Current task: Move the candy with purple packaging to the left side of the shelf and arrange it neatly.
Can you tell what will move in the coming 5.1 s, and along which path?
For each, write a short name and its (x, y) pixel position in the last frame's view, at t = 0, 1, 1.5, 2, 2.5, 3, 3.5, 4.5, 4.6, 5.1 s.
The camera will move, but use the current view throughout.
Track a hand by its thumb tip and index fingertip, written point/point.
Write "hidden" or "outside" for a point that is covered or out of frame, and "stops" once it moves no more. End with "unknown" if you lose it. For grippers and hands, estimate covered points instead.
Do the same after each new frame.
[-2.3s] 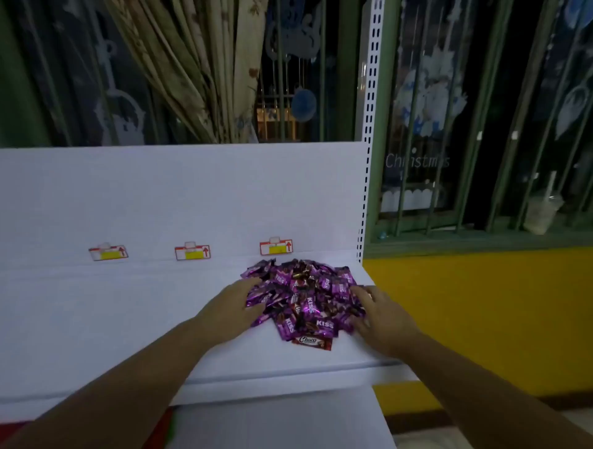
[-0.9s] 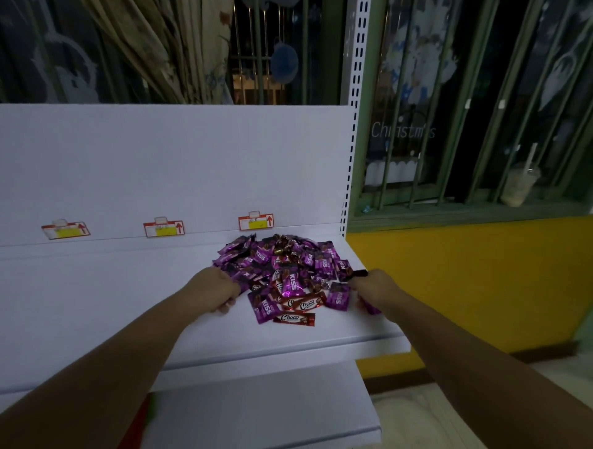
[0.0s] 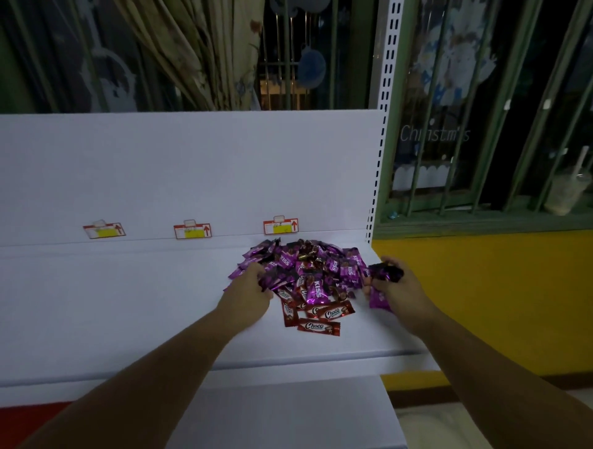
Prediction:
bunch of purple candy packets: (265, 280) (240, 278) (232, 284) (225, 306) (215, 299) (242, 272) (238, 287) outside outside outside
bunch of purple candy packets: (383, 282) (340, 265) (288, 276) (254, 278) (255, 283) (342, 255) (362, 265) (48, 355) (1, 361) outside
left hand: (270, 291)/(271, 280) (249, 289)/(246, 278) (229, 289)/(231, 277) (212, 314)/(229, 291) (204, 313)/(208, 298) (243, 277)/(247, 264) (239, 302)/(232, 291) outside outside outside
right hand: (370, 282)/(376, 262) (322, 266)/(324, 256) (289, 284)/(281, 278) (274, 290)/(257, 277) (264, 288)/(263, 285) (330, 253)/(323, 248) (340, 270)/(343, 269) (54, 375)/(61, 365) (8, 377)/(11, 367) outside

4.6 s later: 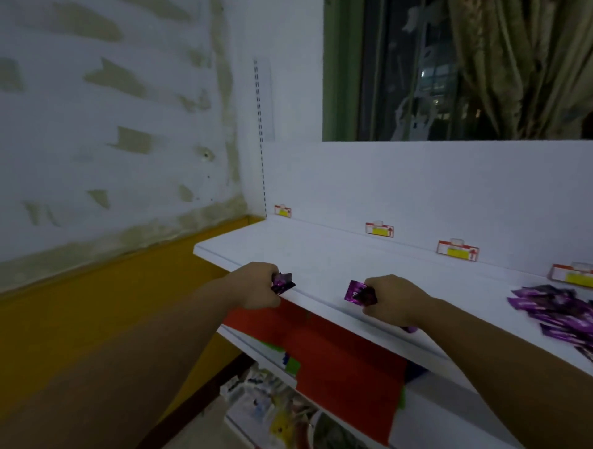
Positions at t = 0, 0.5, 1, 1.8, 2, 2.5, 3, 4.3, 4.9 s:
bunch of purple candy packets: (282, 282) (249, 268) (222, 242) (248, 215) (255, 211) (265, 220) (267, 227) hidden hidden
bunch of purple candy packets: (363, 295) (288, 273) (264, 239) (279, 224) (280, 220) (278, 224) (280, 232) hidden hidden
left hand: (277, 299)/(275, 287) (244, 279)/(245, 268) (221, 250)/(219, 245) (254, 217)/(247, 220) (262, 210)/(253, 218) (278, 211)/(272, 218) (269, 215)/(275, 220) (361, 252)/(380, 251) (509, 297)/(528, 302)
right hand: (364, 307)/(367, 302) (291, 278)/(293, 273) (265, 245)/(263, 239) (273, 218)/(275, 221) (277, 214)/(277, 217) (275, 213)/(279, 221) (288, 216)/(293, 223) (342, 292)/(369, 284) (480, 335)/(516, 327)

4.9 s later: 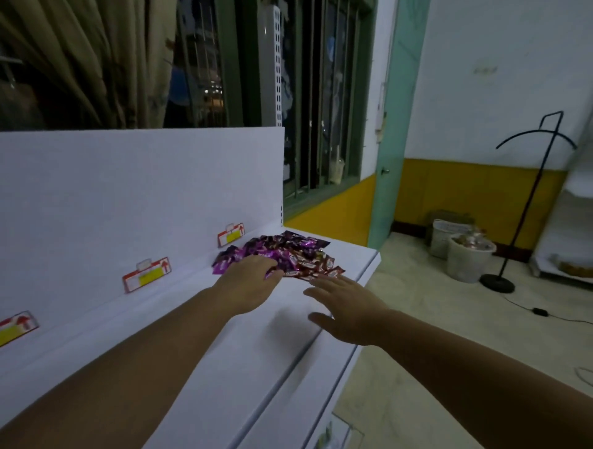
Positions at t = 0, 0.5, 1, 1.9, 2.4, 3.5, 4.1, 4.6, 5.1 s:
bunch of purple candy packets: hidden hidden hidden hidden hidden (284, 238) (257, 219) (217, 243) (218, 254)
bunch of purple candy packets: hidden hidden hidden (306, 240) (315, 233) (311, 227) (282, 226) (281, 227) (288, 221)
left hand: (280, 270)/(277, 265) (288, 241)/(283, 243) (271, 227)/(266, 226) (280, 221)/(274, 219) (294, 234)/(299, 230) (296, 241)/(278, 235) (261, 206)/(264, 211) (235, 251)/(222, 243) (228, 257)/(218, 257)
right hand: (306, 311)/(301, 285) (325, 271)/(312, 253) (320, 240)/(308, 230) (301, 244)/(318, 241) (315, 236)/(320, 234) (306, 227)/(305, 226) (279, 230)/(277, 230) (275, 232)/(280, 231) (284, 224)/(284, 223)

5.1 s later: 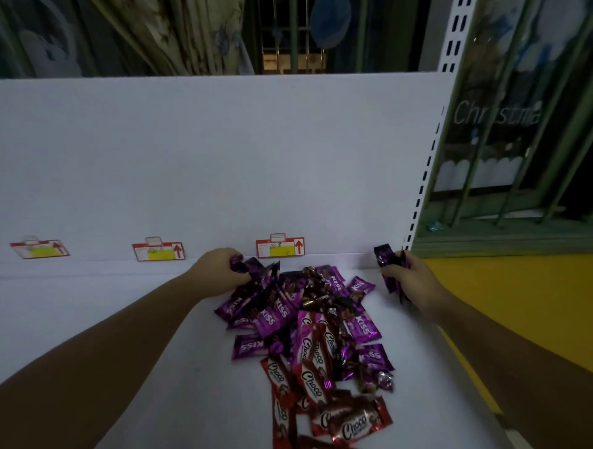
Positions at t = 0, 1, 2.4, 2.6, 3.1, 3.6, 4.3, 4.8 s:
bunch of purple candy packets: (242, 266) (231, 277) outside hidden hidden hidden outside outside
bunch of purple candy packets: (392, 268) (370, 280) outside outside outside outside outside outside
left hand: (251, 276)/(244, 269) (234, 283)/(235, 273) outside unknown
right hand: (381, 270)/(383, 267) (361, 295)/(362, 280) outside outside outside outside outside outside

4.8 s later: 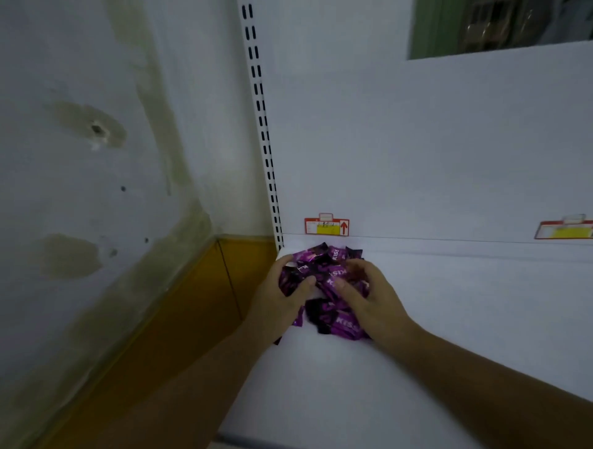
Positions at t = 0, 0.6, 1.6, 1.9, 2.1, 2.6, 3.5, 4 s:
bunch of purple candy packets: (294, 287) (303, 301) hidden hidden hidden hidden hidden hidden
bunch of purple candy packets: (340, 308) (346, 319) hidden hidden hidden hidden hidden hidden
left hand: (312, 274)/(307, 256) (296, 273)/(309, 256) (397, 298)/(397, 273) outside outside outside outside outside
right hand: (331, 280)/(340, 262) (370, 268)/(364, 261) (502, 412)/(492, 353) outside outside unknown

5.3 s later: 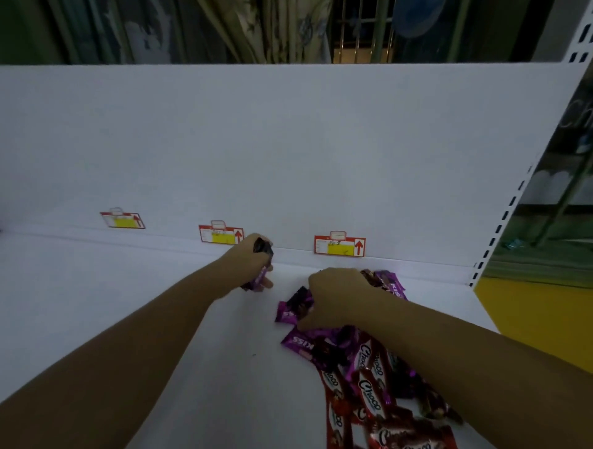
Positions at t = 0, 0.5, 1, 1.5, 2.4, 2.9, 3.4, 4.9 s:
bunch of purple candy packets: (260, 262) (278, 277) (297, 332) (237, 324) (22, 344) outside outside outside
bunch of purple candy packets: (302, 302) (329, 250) (321, 260) (298, 303) (146, 324) outside outside outside
left hand: (266, 259)/(273, 249) (291, 307)/(297, 268) (299, 356)/(324, 317) (228, 344)/(237, 318) (53, 351)/(46, 336) outside outside outside
right hand: (291, 323)/(319, 298) (311, 248)/(313, 250) (306, 279)/(315, 263) (287, 322)/(298, 297) (114, 338)/(120, 333) outside outside outside

